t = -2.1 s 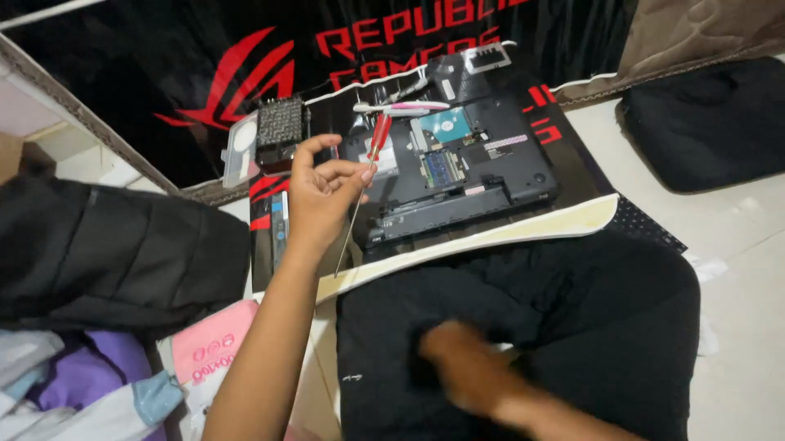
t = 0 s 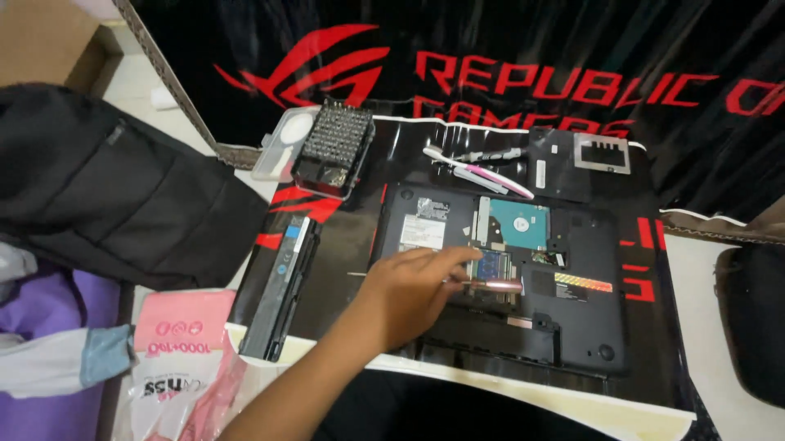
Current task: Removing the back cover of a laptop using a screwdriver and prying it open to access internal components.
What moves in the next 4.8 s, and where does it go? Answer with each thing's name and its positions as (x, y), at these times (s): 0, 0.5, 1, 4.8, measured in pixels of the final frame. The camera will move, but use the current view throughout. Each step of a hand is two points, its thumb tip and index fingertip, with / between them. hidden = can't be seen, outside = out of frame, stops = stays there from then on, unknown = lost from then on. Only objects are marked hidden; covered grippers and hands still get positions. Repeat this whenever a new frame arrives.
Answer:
red-handled screwdriver: (451, 282) (451, 296) (483, 305) (766, 335)
left hand: (460, 285)/(472, 257) (454, 299)/(469, 269) (476, 315)/(484, 282) unknown

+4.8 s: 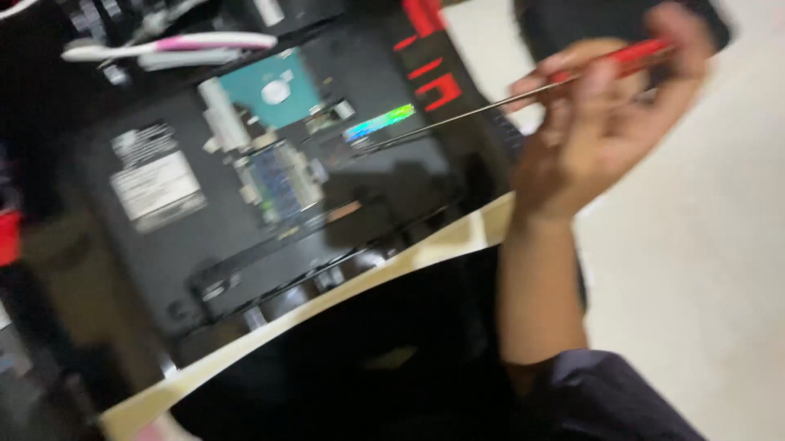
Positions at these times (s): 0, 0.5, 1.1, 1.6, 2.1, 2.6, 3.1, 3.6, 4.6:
red-handled screwdriver: (540, 89) (554, 106) (553, 115) (501, 156) (478, 177) (387, 130) (313, 92) (315, 100) (273, 65)
right hand: (596, 66)/(660, 28) (607, 89)/(644, 49) (622, 90)/(664, 53) (518, 141)/(528, 127) (549, 144)/(488, 167) (316, 79)/(219, 50) (282, 136)/(289, 134) (279, 147)/(289, 133) (247, 104)/(236, 63)

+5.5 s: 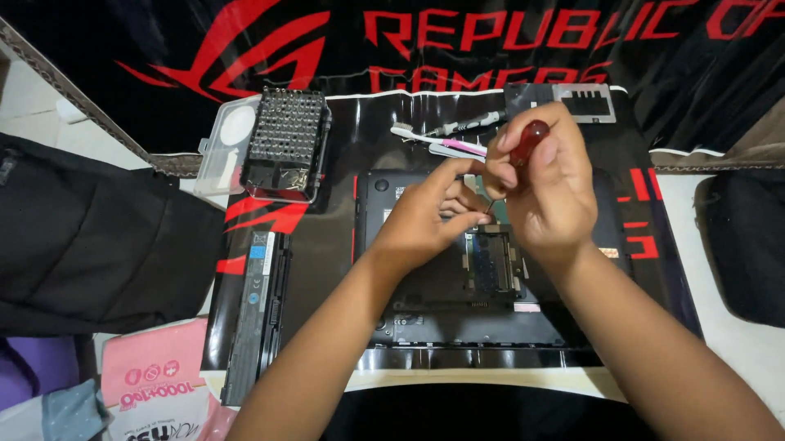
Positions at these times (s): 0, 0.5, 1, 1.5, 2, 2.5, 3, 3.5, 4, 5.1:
left hand: (485, 219)/(488, 174) (493, 228)/(486, 178) (487, 228)/(487, 185) (485, 229)/(487, 196) (477, 233)/(486, 195) (490, 227)/(489, 183) (490, 219)/(494, 155) (496, 226)/(488, 153) (494, 217)/(485, 156) (492, 228)/(488, 164)
right hand: (547, 141)/(509, 147) (547, 146)/(491, 149) (522, 158)/(495, 150) (502, 176)/(551, 173) (516, 183)/(534, 188) (484, 166)/(503, 136) (519, 126)/(539, 114) (488, 152)/(520, 87) (483, 170)/(509, 115) (493, 198)/(502, 190)

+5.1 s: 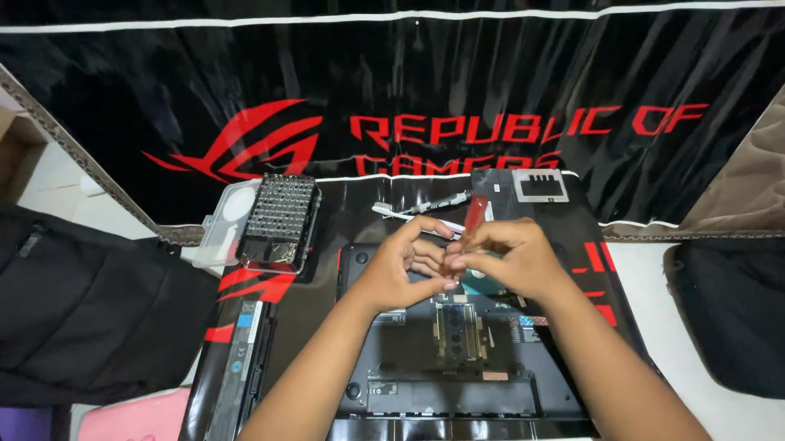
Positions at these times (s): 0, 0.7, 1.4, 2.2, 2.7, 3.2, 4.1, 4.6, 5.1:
red-handled screwdriver: (467, 235) (465, 229) (507, 203) (518, 191) (505, 193) (501, 196) (491, 197) (480, 233) (462, 256)
left hand: (454, 290)/(449, 235) (435, 274)/(448, 240) (447, 278)/(451, 248) (324, 246)/(322, 215) (316, 263)/(323, 243) (319, 240)/(324, 224) (450, 288)/(448, 239) (449, 283)/(434, 236) (430, 270)/(435, 230)
right hand: (451, 264)/(459, 257) (451, 261)/(452, 244) (485, 225)/(490, 204) (490, 206)/(498, 193) (487, 206)/(492, 195) (485, 207)/(492, 196) (494, 199)/(489, 194) (472, 253)/(469, 233) (453, 274)/(464, 265)

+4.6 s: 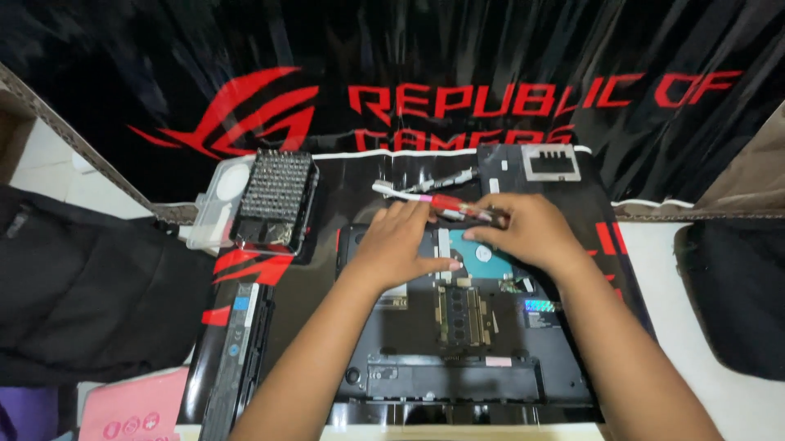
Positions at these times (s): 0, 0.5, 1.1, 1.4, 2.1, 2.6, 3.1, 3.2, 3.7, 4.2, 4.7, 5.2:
red-handled screwdriver: (485, 216) (465, 240) (464, 225) (489, 259) (470, 341) (467, 338) (467, 335) (468, 334) (468, 333) (509, 371) (524, 369) (539, 373)
black laptop: (464, 314) (464, 314) (464, 314) (464, 314) (464, 314) (464, 314) (464, 314) (464, 314) (464, 314) (462, 315) (470, 322) (483, 327)
silver optical drive: hidden hidden hidden hidden hidden hidden hidden (340, 261) (328, 270) (324, 273) (322, 295) (296, 320)
left hand: (451, 268)/(437, 218) (431, 255)/(437, 212) (407, 230)/(420, 201) (354, 257)/(343, 220) (341, 294)/(321, 260) (348, 294)/(317, 256) (355, 298)/(312, 248) (351, 300)/(314, 248) (314, 286)/(296, 257) (304, 283)/(291, 268) (298, 306)/(287, 288) (243, 342)/(227, 321)
right hand: (476, 236)/(474, 215) (456, 259)/(468, 249) (460, 236)/(463, 229) (473, 262)/(462, 257) (472, 329)/(455, 310) (467, 322)/(458, 309) (467, 322)/(459, 309) (467, 321)/(460, 309) (466, 322)/(462, 310) (476, 389)/(482, 336) (497, 409)/(490, 340) (511, 410)/(503, 347)

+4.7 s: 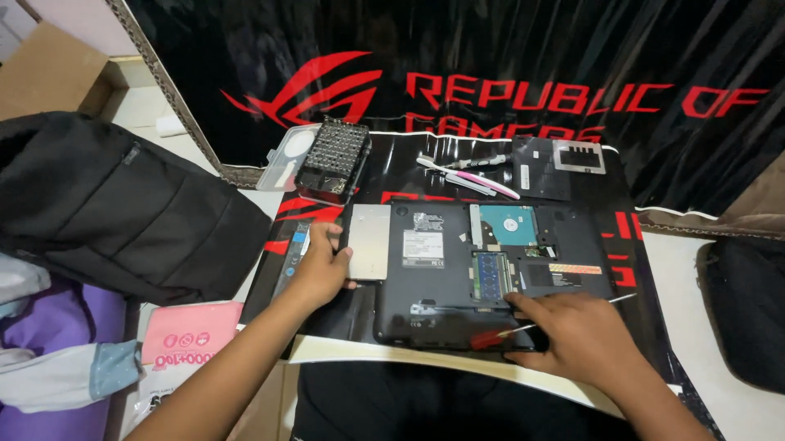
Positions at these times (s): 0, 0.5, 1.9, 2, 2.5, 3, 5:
red-handled screwdriver: (540, 325) (553, 329) (697, 382) (715, 396) (669, 402) (662, 404) hidden
silver optical drive: (368, 243) (346, 256) (437, 226) (437, 226) (441, 229) (489, 174) hidden
left hand: (347, 248)/(339, 233) (303, 265)/(291, 248) (428, 260)/(399, 205) (432, 263)/(400, 204) (430, 271)/(446, 183) (475, 221)/(490, 123) (347, 332)/(357, 305)
right hand: (511, 357)/(511, 297) (524, 360)/(522, 305) (702, 394)/(699, 382) (714, 400)/(715, 389) (660, 410)/(658, 392) (668, 414)/(664, 398) unknown

